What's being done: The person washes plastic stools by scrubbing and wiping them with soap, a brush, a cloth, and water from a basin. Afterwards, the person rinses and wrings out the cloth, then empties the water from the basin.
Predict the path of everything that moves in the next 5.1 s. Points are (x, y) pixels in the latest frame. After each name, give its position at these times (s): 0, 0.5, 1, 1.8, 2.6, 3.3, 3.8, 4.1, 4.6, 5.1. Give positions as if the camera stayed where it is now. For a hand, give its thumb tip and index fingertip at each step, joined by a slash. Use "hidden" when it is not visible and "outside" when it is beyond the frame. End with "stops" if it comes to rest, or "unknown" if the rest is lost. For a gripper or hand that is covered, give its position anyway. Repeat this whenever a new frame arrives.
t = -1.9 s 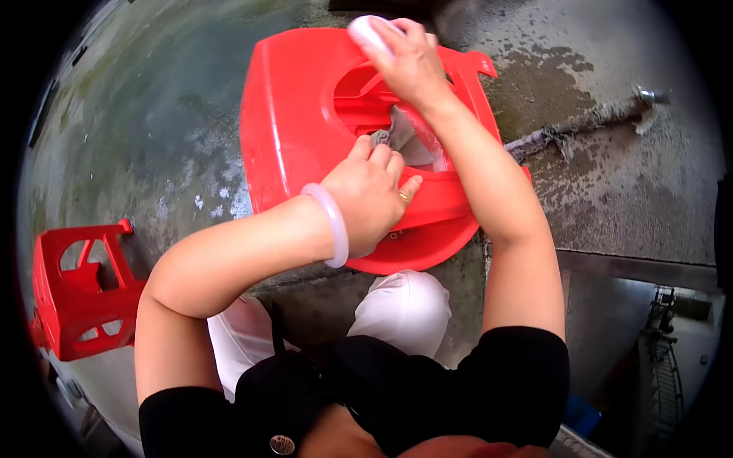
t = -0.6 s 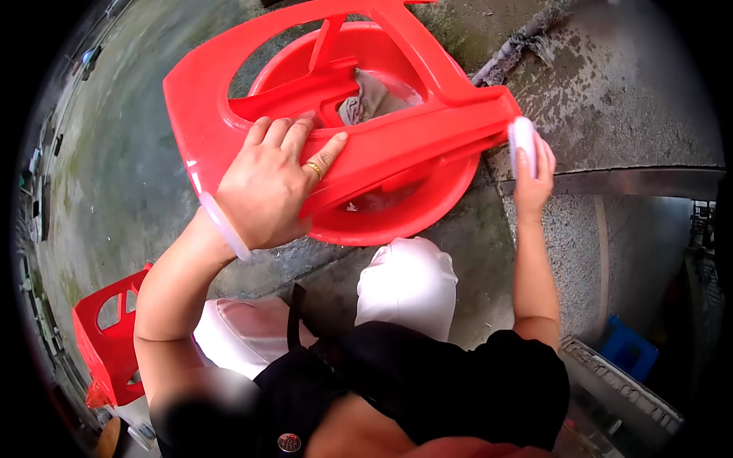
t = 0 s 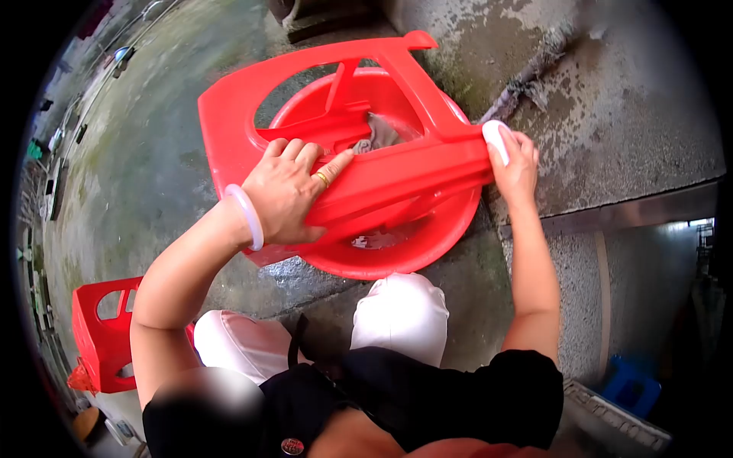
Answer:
red plastic stool: (338, 149) (329, 160) (347, 175) (377, 160) (294, 173) (168, 224) (188, 176) (194, 156) (189, 155) (199, 157)
pale pink scrub brush: (496, 140) (520, 180) (484, 66) (486, 55) (481, 183) (410, 204) (399, 211) (379, 86) (351, 122) outside
left hand: (315, 226)/(345, 144) (328, 270)/(343, 198) (336, 289)/(357, 221) (330, 287)/(359, 221) (218, 212)/(217, 113) (72, 254)/(65, 156) (137, 244)/(123, 157) (145, 245)/(140, 155) (151, 241)/(142, 154) (180, 248)/(174, 157)
right hand: (494, 150)/(504, 130) (521, 181)/(531, 168) (474, 64)/(485, 55) (481, 62)/(489, 53) (489, 174)/(491, 174) (405, 195)/(420, 192) (392, 216)/(398, 203) (382, 86)/(390, 71) (340, 128)/(359, 108) outside

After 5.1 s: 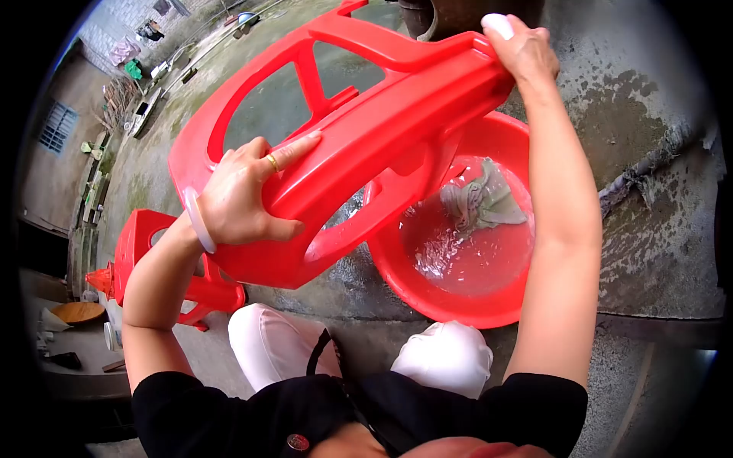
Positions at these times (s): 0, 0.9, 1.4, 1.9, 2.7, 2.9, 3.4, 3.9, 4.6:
red plastic stool: (338, 149) (337, 174) (342, 176) (351, 184) (343, 162) (334, 166) (309, 164) (352, 173) (357, 170)
pale pink scrub brush: (497, 26) (490, 238) (472, 145) (479, 184) (496, 141) (483, 178) (446, 146) (485, 177) (511, 122)
left hand: (284, 231)/(310, 138) (274, 217)/(264, 141) (280, 242)/(269, 162) (246, 228)/(238, 147) (223, 205)/(233, 154) (217, 211)/(228, 167) (188, 207)/(201, 172) (230, 138)/(248, 135) (366, 225)/(355, 136)
right hand: (484, 27)/(510, 13) (487, 228)/(495, 231) (469, 141)/(483, 141) (485, 181)/(494, 178) (488, 141)/(504, 130) (491, 172)/(483, 171) (465, 141)/(450, 129) (502, 185)/(492, 157) (512, 117)/(522, 95)

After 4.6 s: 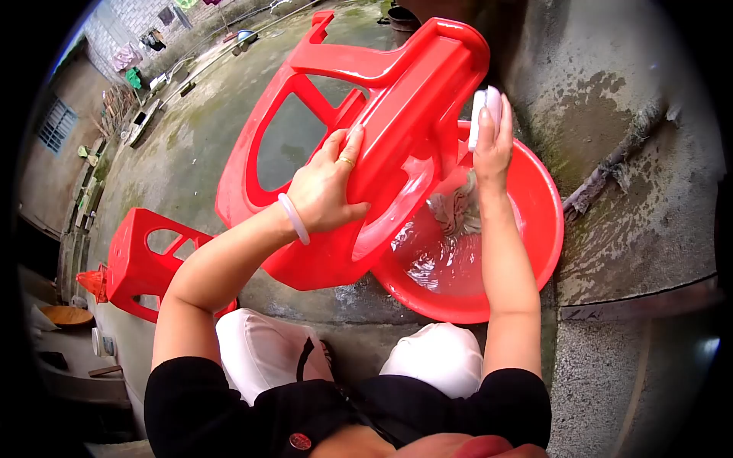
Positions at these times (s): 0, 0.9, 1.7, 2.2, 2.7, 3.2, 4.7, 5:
red plastic stool: (355, 155) (393, 159) (391, 156) (394, 163) (393, 160) (393, 173) (374, 155) (355, 157)
pale pink scrub brush: (486, 117) (520, 113) (480, 200) (502, 130) (494, 152) (471, 260) (445, 176) (482, 154)
left hand: (361, 204)/(354, 126) (394, 214)/(408, 140) (395, 210)/(406, 140) (410, 210)/(424, 144) (413, 209)/(418, 142) (385, 202)/(389, 121) (329, 204)/(316, 134) (307, 205)/(292, 139)
right hand: (485, 111)/(494, 94) (507, 116)/(530, 102) (490, 191)/(497, 184) (496, 124)/(512, 118) (477, 159)/(503, 139) (467, 253)/(477, 250) (449, 160)/(441, 160) (493, 156)/(486, 145)

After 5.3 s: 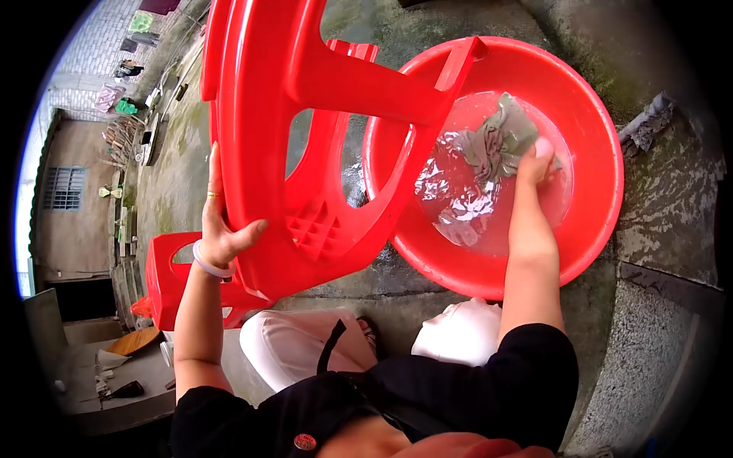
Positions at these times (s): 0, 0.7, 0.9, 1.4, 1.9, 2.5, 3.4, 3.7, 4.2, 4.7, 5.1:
red plastic stool: (315, 137) (313, 143) (323, 144) (347, 113) (393, 103) (368, 118) (371, 103) (365, 104) (356, 125) (353, 84) (348, 93)
pale pink scrub brush: (542, 152) (492, 97) (462, 149) (563, 158) (594, 128) (601, 37) (555, 54) (537, 84) (552, 114) (552, 202) (552, 202)
gray-green cloth: (502, 140) (502, 140) (502, 140) (502, 140) (502, 140) (502, 140) (502, 140) (502, 140) (502, 140) (496, 142) (455, 31)
left hand: (264, 222)/(221, 143) (269, 244)/(222, 163) (265, 247)/(224, 163) (151, 131)/(179, 79) (402, 182)/(371, 76) (378, 164)/(333, 84) (291, 167)/(276, 107) (278, 172)/(265, 113) (281, 164)/(265, 109) (303, 165)/(283, 104) (335, 169)/(302, 98)
right hand: (531, 147)/(552, 150) (494, 79)/(496, 80) (469, 129)/(454, 124) (574, 125)/(547, 84) (568, 108)/(551, 81) (550, 37)/(584, 24) (530, 60)/(552, 49) (542, 83)/(539, 74) (567, 116)/(554, 106) (508, 152)/(518, 158) (564, 93)/(563, 70)

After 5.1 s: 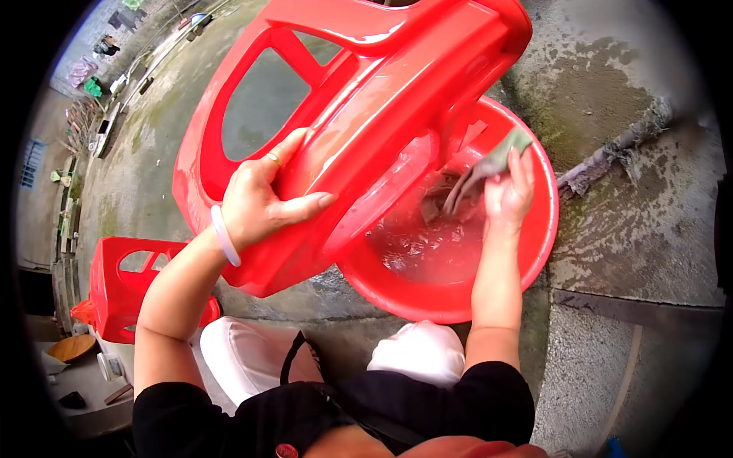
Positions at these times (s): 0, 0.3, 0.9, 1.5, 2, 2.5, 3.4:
red plastic stool: (344, 137) (339, 144) (346, 147) (333, 137) (305, 128) (298, 143) (364, 164)
gray-green cloth: (483, 169) (496, 147) (503, 147) (476, 148) (418, 87) (417, 159) (435, 213)
left hand: (325, 201)/(300, 132) (340, 208)/(317, 135) (341, 212)/(319, 144) (333, 207)/(305, 139) (321, 196)/(292, 135) (348, 206)/(321, 134) (398, 267)/(424, 232)
right hand: (513, 153)/(516, 134) (504, 91)/(513, 70) (506, 93)/(522, 67) (492, 127)/(503, 91) (362, 127)/(406, 50) (439, 28)/outside (515, 221)/(511, 225)

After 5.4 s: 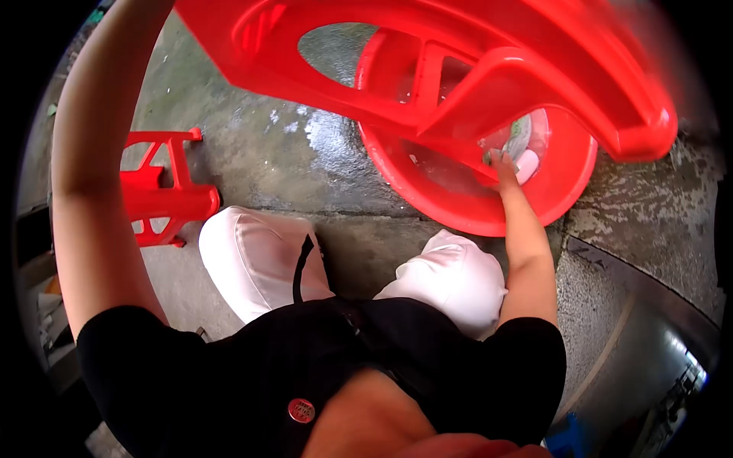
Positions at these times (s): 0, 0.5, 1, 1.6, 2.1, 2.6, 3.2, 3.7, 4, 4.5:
gray-green cloth: hidden hidden (485, 91) (483, 120) (470, 147) (491, 148) (425, 104) (391, 63) (457, 134) (530, 146)

